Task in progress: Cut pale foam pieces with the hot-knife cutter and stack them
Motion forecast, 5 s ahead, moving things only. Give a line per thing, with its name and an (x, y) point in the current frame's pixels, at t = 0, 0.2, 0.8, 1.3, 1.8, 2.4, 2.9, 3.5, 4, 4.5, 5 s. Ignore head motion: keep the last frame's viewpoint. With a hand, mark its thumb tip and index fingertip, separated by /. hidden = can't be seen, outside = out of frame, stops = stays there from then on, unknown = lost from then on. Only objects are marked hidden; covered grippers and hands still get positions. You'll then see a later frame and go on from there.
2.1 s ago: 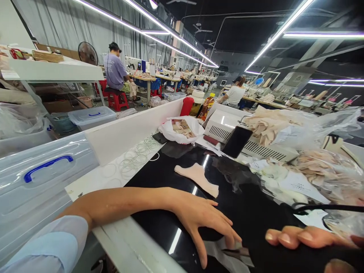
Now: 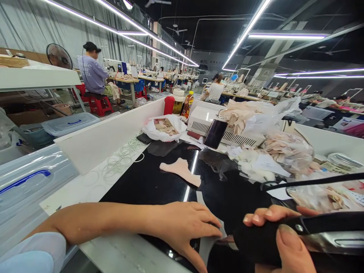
black hot-knife cutter: hidden hidden hidden (316, 244) (332, 249) (355, 266) (360, 272) outside outside outside outside
translucent grey mesh piece: (209, 231) (210, 230) (214, 234) (214, 233) (216, 234) (221, 236) (222, 237) (221, 238) (222, 238) (221, 236) (222, 242)
left hand: outside/(224, 239) outside/(223, 237) outside/(222, 226) outside/(225, 223) outside/(221, 226) outside/(230, 241) outside/(232, 245) outside/(231, 247) outside/(233, 246) outside/(231, 243) (211, 262)/(229, 234)

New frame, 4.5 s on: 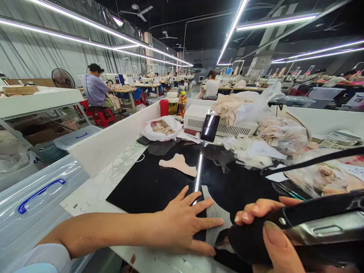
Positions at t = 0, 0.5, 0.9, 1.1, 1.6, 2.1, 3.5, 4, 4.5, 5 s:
black hot-knife cutter: (310, 234) (315, 236) (360, 239) outside (345, 221) (305, 226) (299, 220) (290, 222) (280, 225) (336, 219)
translucent grey mesh piece: (217, 217) (218, 222) (226, 222) (227, 227) (224, 235) (218, 235) (220, 223) (219, 224) (217, 228) (214, 227)
left hand: (220, 259)/(226, 222) (209, 240)/(223, 215) (207, 221)/(217, 217) (212, 230)/(214, 235) (214, 239)/(220, 237) (214, 243)/(222, 237) (210, 251)/(225, 235) (211, 254)/(227, 235) (211, 256)/(227, 236) (219, 255)/(226, 231)

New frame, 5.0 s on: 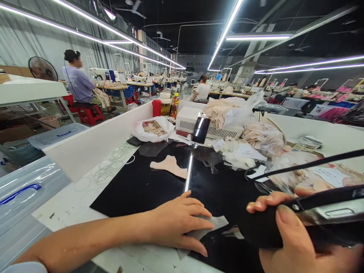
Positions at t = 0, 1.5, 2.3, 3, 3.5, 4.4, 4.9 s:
black hot-knife cutter: (310, 218) (304, 205) (306, 202) (306, 187) (292, 196) (318, 189) hidden
translucent grey mesh piece: (204, 229) (206, 226) (209, 226) (200, 224) (199, 223) (197, 225) (189, 212)
left hand: (208, 258)/(215, 231) (206, 255)/(217, 230) (207, 257)/(219, 230) (194, 215)/(196, 211) (193, 212)/(199, 203) (193, 208)/(195, 209) (190, 195)/(190, 194)
right hand: (271, 199)/(298, 194) (263, 191)/(286, 190) (266, 187)/(283, 188) (261, 184)/(276, 183) (254, 189)/(268, 186) unknown

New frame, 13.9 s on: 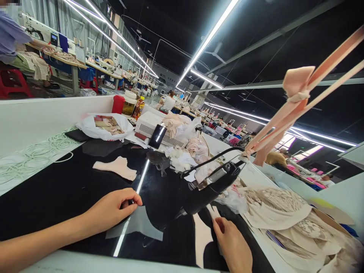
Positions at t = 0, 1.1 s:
pale peach foam piece: (215, 218) (219, 229)

